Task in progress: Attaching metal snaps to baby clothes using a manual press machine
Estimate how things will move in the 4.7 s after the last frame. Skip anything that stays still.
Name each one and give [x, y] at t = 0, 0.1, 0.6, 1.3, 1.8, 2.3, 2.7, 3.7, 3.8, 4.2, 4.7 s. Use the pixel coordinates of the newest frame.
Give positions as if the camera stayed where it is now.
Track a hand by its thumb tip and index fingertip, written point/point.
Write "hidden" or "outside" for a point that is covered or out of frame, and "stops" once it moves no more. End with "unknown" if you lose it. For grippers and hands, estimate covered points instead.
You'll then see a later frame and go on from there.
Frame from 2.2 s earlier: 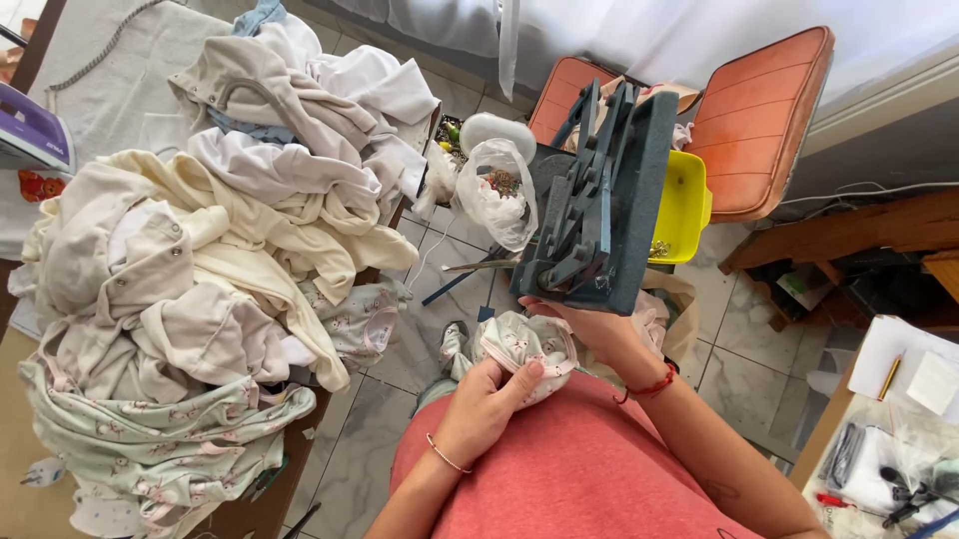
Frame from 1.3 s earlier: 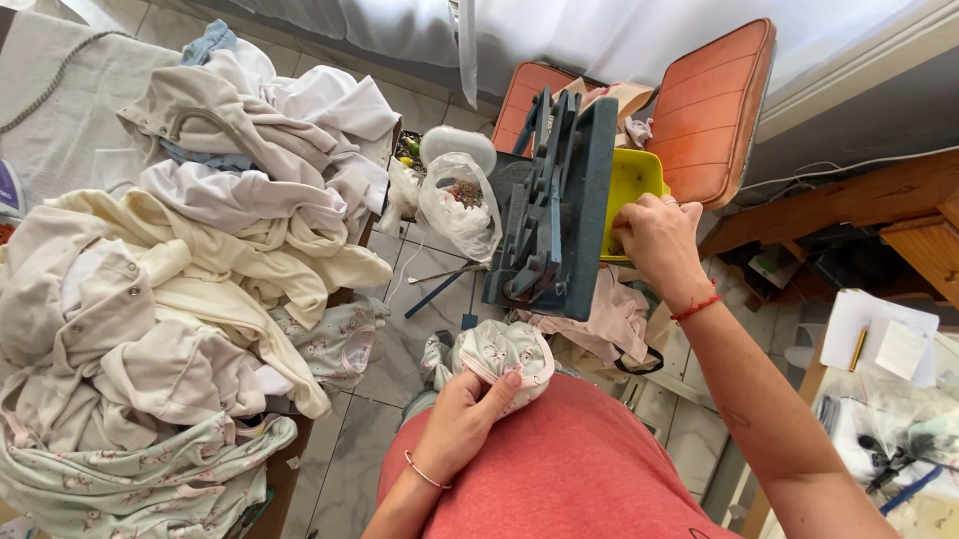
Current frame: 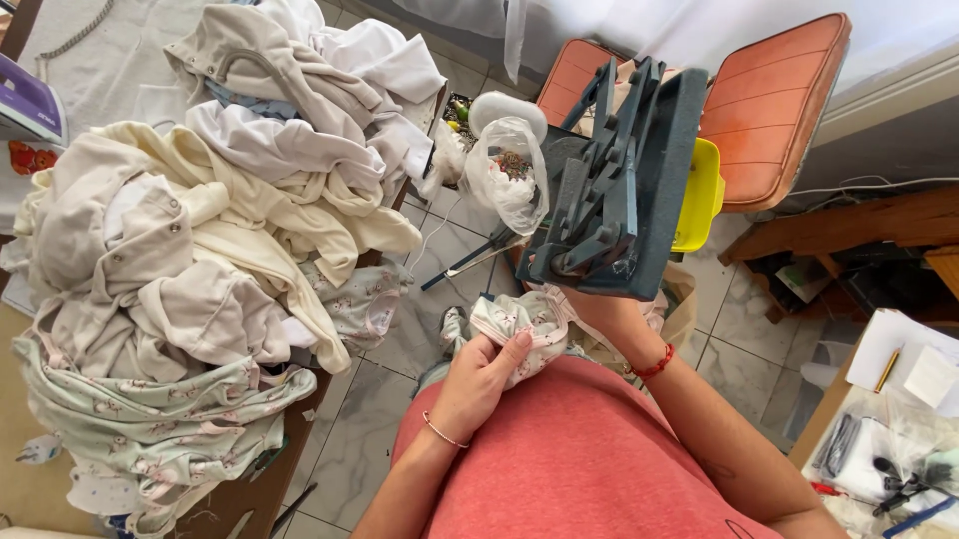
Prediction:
mint green printed baby bodysuit: [521, 326] [519, 329] [511, 335] [514, 332] [507, 335] [511, 323] [513, 320] [506, 315] [506, 318] [533, 304] [540, 300]
left hand: [533, 330]/[532, 362] [529, 334]/[531, 361] [526, 330]/[520, 370] [548, 348]/[540, 354] [538, 354]/[532, 349] [518, 334]/[519, 349] [491, 311]/[514, 326] [507, 348]/[488, 354] [493, 346]/[463, 345] [541, 341]/[537, 336] [533, 283]/[528, 284]
right hand: [561, 259]/[564, 254] [548, 264]/[551, 258] [551, 349]/[545, 313] [562, 354]/[566, 353] [543, 356]/[547, 366] [550, 323]/[557, 342] [545, 319]/[559, 338] [542, 340]/[544, 345] [541, 339]/[541, 347] [551, 336]/[549, 341] [582, 287]/[560, 267]

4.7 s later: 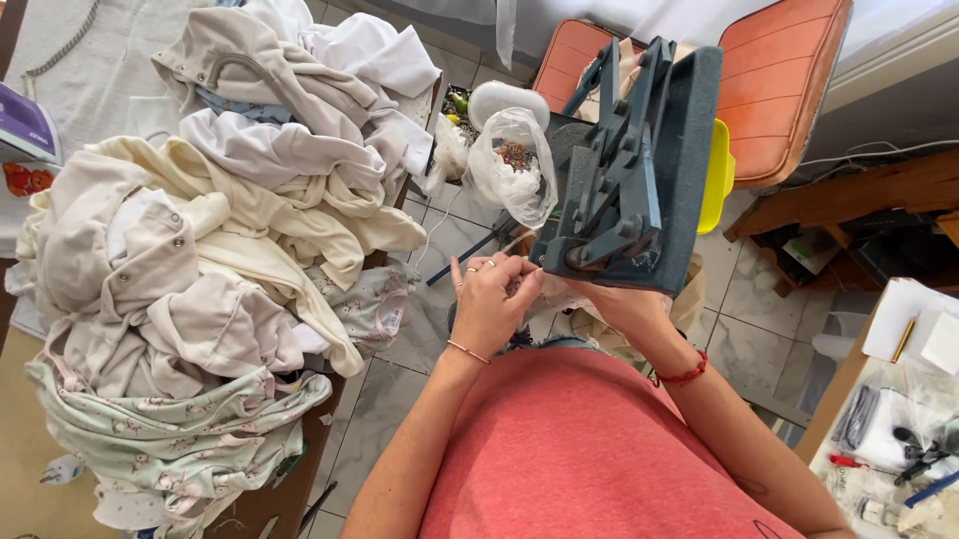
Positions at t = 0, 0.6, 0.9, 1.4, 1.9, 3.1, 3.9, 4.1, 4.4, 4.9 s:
mint green printed baby bodysuit: [551, 292] [518, 248] [487, 226] [489, 242] [439, 262] [473, 371] [505, 379] [481, 382] [452, 389] hidden
left hand: [544, 276]/[539, 277] [540, 262]/[534, 263] [534, 257]/[534, 261] [520, 270]/[525, 278] [520, 303]/[512, 297] [515, 380]/[502, 372] [527, 396]/[518, 384] [533, 408]/[517, 393] [510, 407]/[500, 400] unknown
right hand: [593, 276]/[569, 257] [632, 257]/[628, 241] [640, 247]/[632, 223] [631, 257]/[603, 245] [561, 308]/[561, 295] [535, 383]/[535, 371] [543, 383]/[537, 377] [529, 390]/[524, 389] [520, 392]/[513, 391] [608, 373]/[606, 348]

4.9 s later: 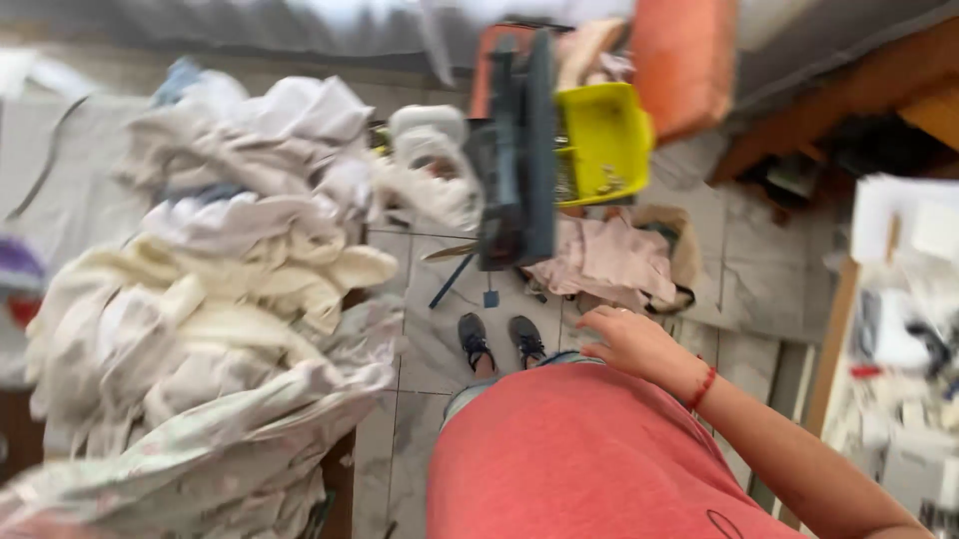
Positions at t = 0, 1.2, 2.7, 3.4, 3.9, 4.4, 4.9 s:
stack of pink baby pants: [607, 260] [607, 260] [631, 332] [347, 464] [217, 461] [217, 456] [230, 454]
right hand: [586, 353]/[580, 330] [626, 299]/[624, 300] [686, 325]/[692, 320] [381, 511]/[371, 468] [139, 446]/[115, 447] [120, 413]/[116, 412] [165, 403]/[155, 396]

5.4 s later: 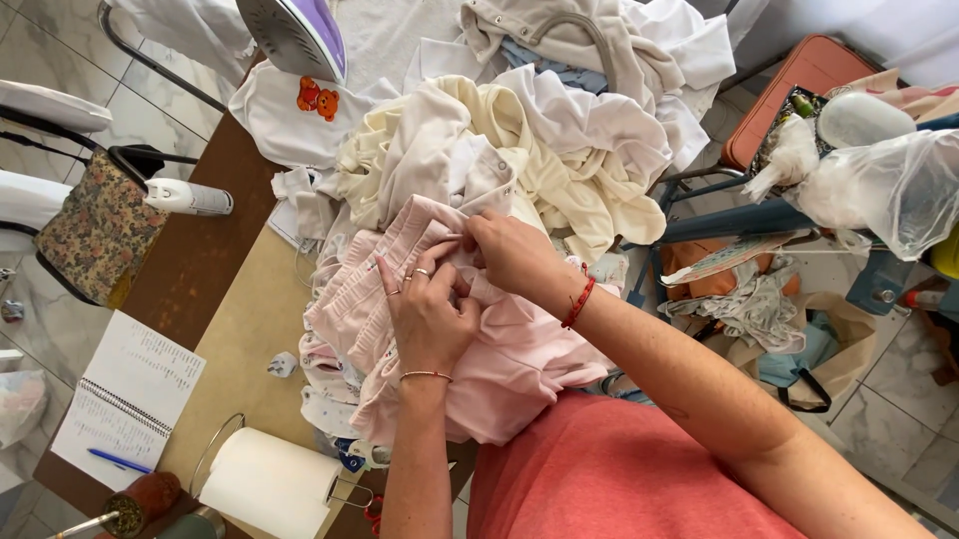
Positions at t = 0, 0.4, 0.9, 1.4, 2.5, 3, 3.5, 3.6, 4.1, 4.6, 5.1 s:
stack of pink baby pants: [457, 329] [457, 329] [450, 335] [465, 329] [428, 314] stops
white baby garment with pink trim: hidden hidden hidden hidden hidden [780, 326] [780, 326] [780, 326] [780, 326] [804, 317] outside
left hand: [463, 303]/[462, 297] [459, 282]/[455, 273] [454, 235]/[424, 233] [434, 224]/[413, 231] [820, 394]/[800, 394] unknown
right hand: [475, 262]/[475, 248] [480, 261]/[479, 252] [478, 255]/[473, 243] [574, 243]/[578, 238] [651, 268]/[654, 264] [797, 452]/[790, 438] [827, 481]/[818, 473] [822, 473]/[812, 464] [799, 427]/[790, 422] [739, 417]/[733, 413] [954, 501]/outside

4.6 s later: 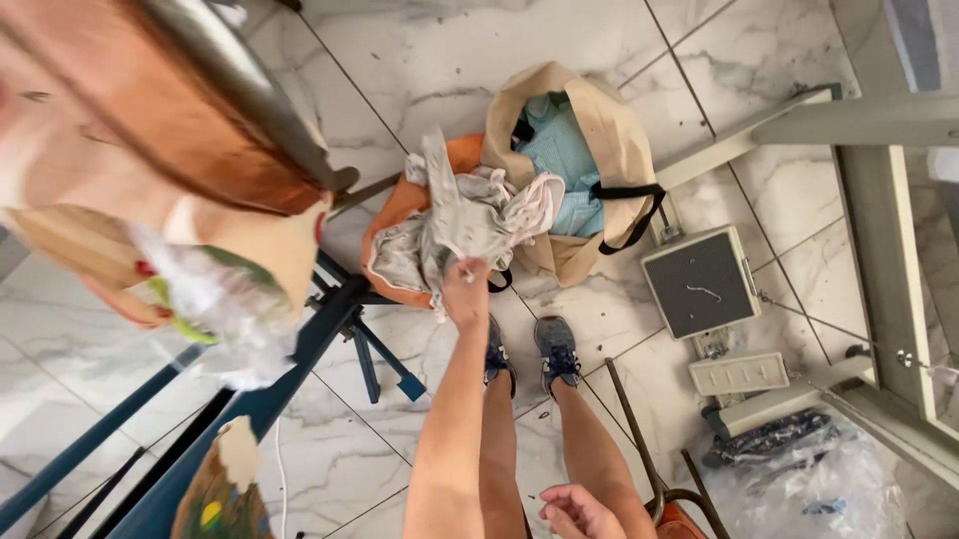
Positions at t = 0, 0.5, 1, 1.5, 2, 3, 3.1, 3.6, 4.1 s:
white baby garment with pink trim: [487, 222] outside outside outside outside outside outside outside outside
left hand: [484, 267]/[476, 267] outside unknown
right hand: [547, 512]/[543, 501] outside unknown

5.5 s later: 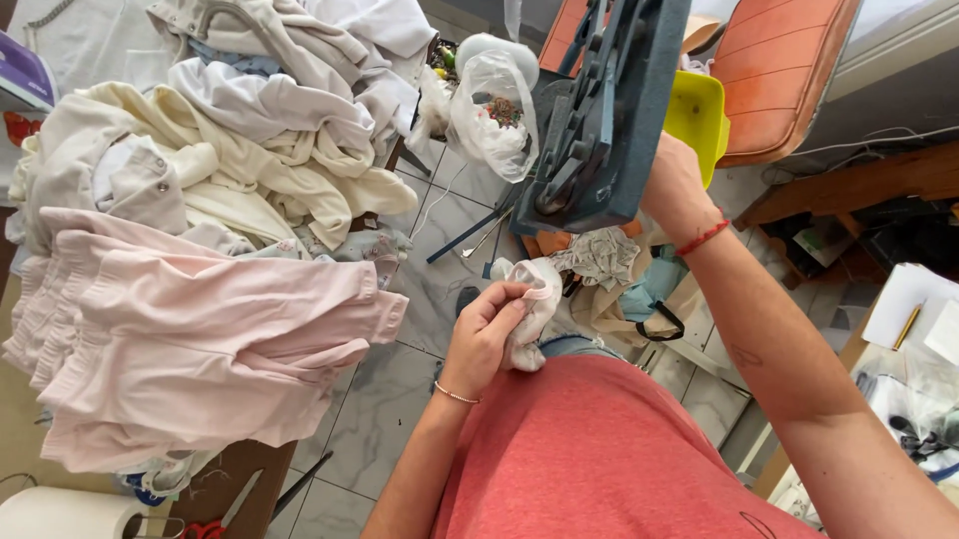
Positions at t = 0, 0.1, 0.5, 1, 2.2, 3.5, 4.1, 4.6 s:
white baby garment with pink trim: [527, 307] [525, 306] [523, 298] [515, 297] [526, 288] [520, 286] stops
left hand: [518, 302]/[535, 293] [517, 306]/[536, 287] [508, 311]/[527, 276] [506, 302]/[519, 276] [519, 295]/[530, 274] [516, 282]/[524, 266] [510, 267]/[517, 259] [522, 258]/[529, 260]
right hand: [615, 160]/[610, 151] [611, 164]/[605, 155] [590, 160]/[581, 150] [550, 211]/[536, 205] [671, 158]/[671, 159] [644, 161]/[654, 153] [551, 205]/[556, 212] [540, 260]/[532, 258]

